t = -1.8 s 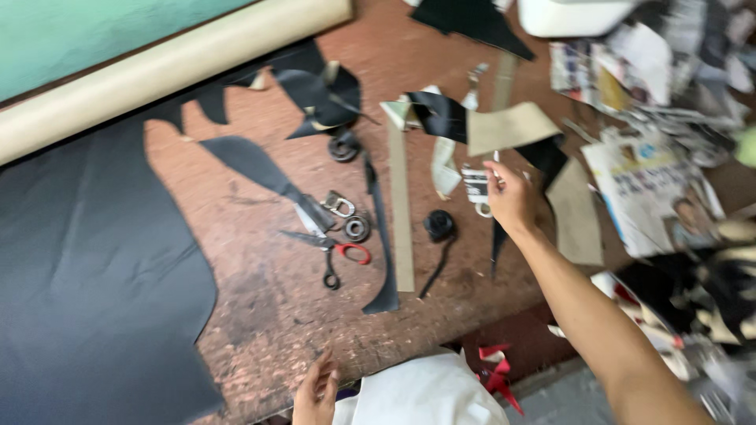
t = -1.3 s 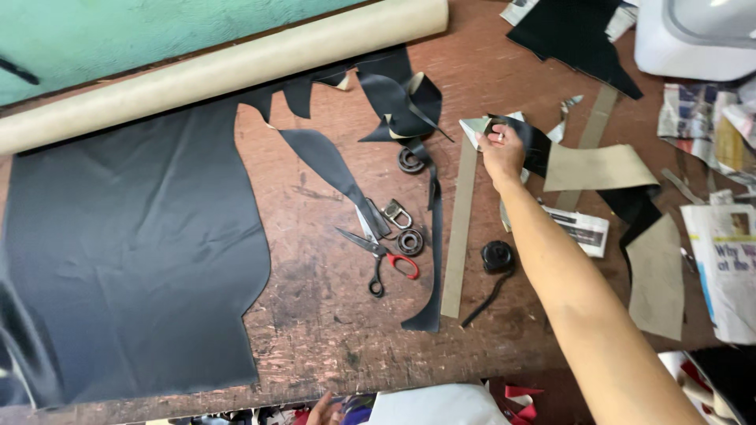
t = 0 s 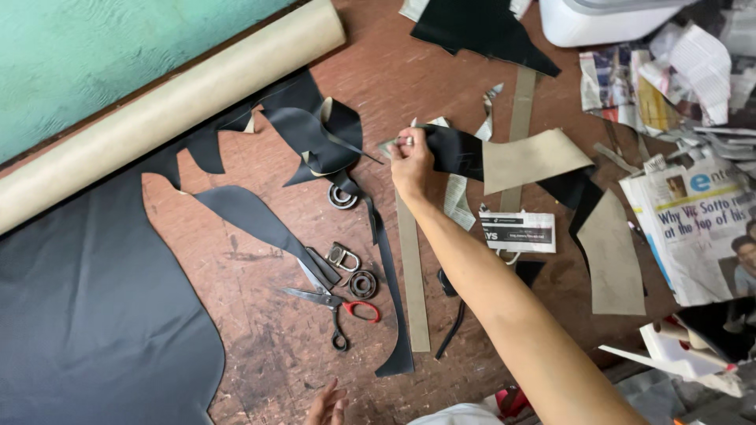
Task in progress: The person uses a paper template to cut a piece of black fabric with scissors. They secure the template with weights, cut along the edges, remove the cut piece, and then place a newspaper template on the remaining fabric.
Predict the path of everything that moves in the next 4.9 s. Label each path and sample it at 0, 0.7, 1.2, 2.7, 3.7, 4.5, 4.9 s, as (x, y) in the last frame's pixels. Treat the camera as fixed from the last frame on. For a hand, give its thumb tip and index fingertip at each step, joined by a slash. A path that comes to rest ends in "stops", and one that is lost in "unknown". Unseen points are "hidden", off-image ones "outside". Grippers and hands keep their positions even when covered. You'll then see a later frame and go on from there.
long newspaper template: (395, 146) (315, 351) outside outside outside outside (123, 418)
white marking pen: (411, 130) (313, 410) outside outside outside outside outside
left hand: (339, 384)/(330, 367) (298, 383)/(313, 361) (210, 414)/(217, 396) (89, 373)/(95, 371) (115, 348)/(114, 342) (130, 322)/(135, 312) (135, 320)/(137, 316)
right hand: (387, 146)/(402, 136) outside outside outside outside outside outside

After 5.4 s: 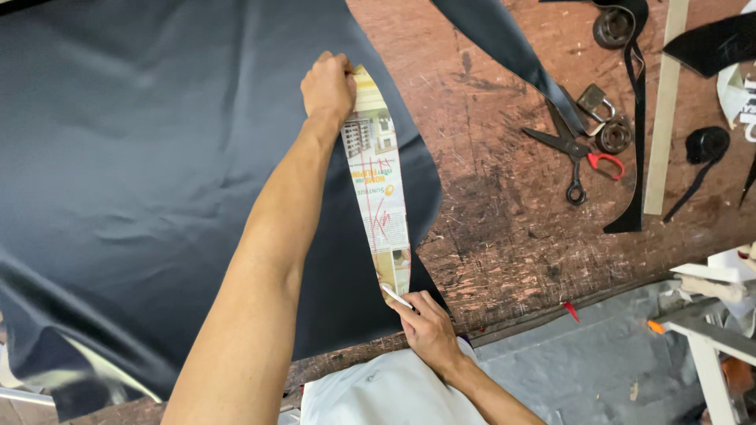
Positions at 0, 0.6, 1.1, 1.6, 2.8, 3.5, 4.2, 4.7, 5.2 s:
long newspaper template: (377, 183) (379, 194) (370, 196) (373, 203) stops
white marking pen: (398, 299) (401, 308) (397, 315) (490, 287) (417, 266) (414, 272) (445, 268) (444, 266) (563, 176)
left hand: (347, 75)/(350, 72) (345, 162)/(343, 142) (382, 302)/(379, 284) (394, 321)/(386, 276) (387, 306)/(387, 271) (390, 311)/(388, 270) (392, 323)/(388, 269) stops
right hand: (403, 317)/(390, 300) (398, 325)/(389, 308) (398, 330)/(389, 316) (484, 306)/(484, 289) (402, 310)/(411, 275) (397, 330)/(404, 277) (396, 326)/(432, 268) (394, 325)/(434, 266) (543, 184)/(547, 174)

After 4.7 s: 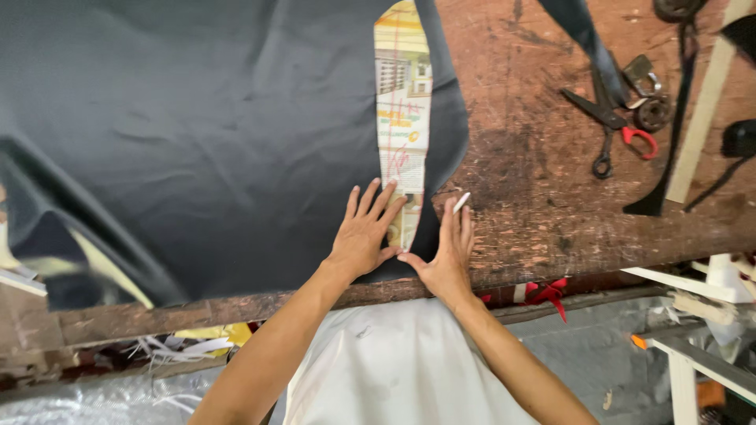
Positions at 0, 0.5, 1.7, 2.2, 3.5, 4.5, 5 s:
white marking pen: (461, 203) (597, 133) hidden (472, 186) (428, 203) (453, 207) (423, 203)
flat dark pointed metal weight: (606, 85) (606, 85) (652, 98) (452, 201) (397, 217) stops
left hand: (397, 254)/(403, 197) (397, 260)/(400, 199) (397, 263)/(396, 194) (397, 266)/(395, 197) (395, 268)/(384, 190) (394, 271)/(385, 191) (389, 270)/(387, 191)
right hand: (398, 256)/(451, 201) (574, 138)/(580, 130) (648, 91)/(654, 90) (456, 200)/(459, 188) (396, 247)/(412, 204) (414, 243)/(439, 202) (385, 229)/(406, 202)

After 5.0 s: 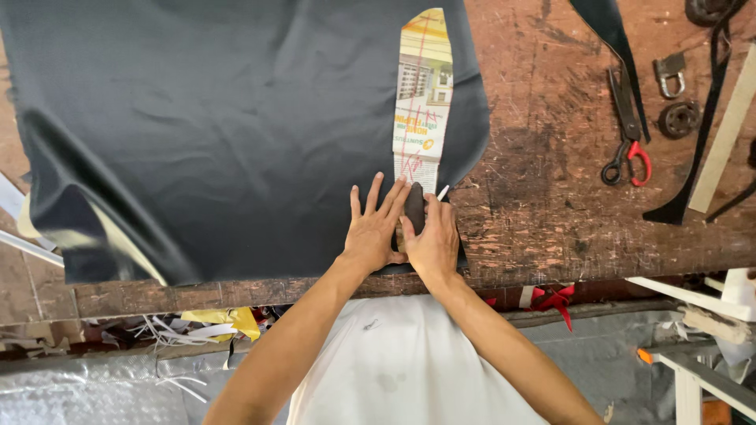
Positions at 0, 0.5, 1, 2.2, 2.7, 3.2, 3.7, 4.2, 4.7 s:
white marking pen: (442, 195) (487, 204) (443, 197) (501, 162) (588, 140) (703, 57) (645, 22) outside (748, 123)
flat dark pointed metal weight: (415, 208) (462, 204) (414, 211) (422, 202) stops
metal padlock: (670, 74) (670, 74) (670, 74) (670, 74) (670, 74) (665, 72) (601, 45) (443, 29) (458, 27)
left hand: (404, 263)/(406, 182) (407, 262)/(409, 179) (404, 259)/(406, 176) (447, 95)/(451, 44) (441, 64)/(446, 25) (438, 42)/(446, 2) (435, 37)/outside (419, 31)/outside (438, 23)/outside
right hand: (402, 221)/(425, 194) (449, 215)/(475, 196) (404, 222)/(426, 200) (471, 185)/(486, 164) (554, 155)/(567, 143) (648, 89)/(682, 63) (580, 51)/(609, 35) (430, 35)/outside (672, 115)/(715, 113)

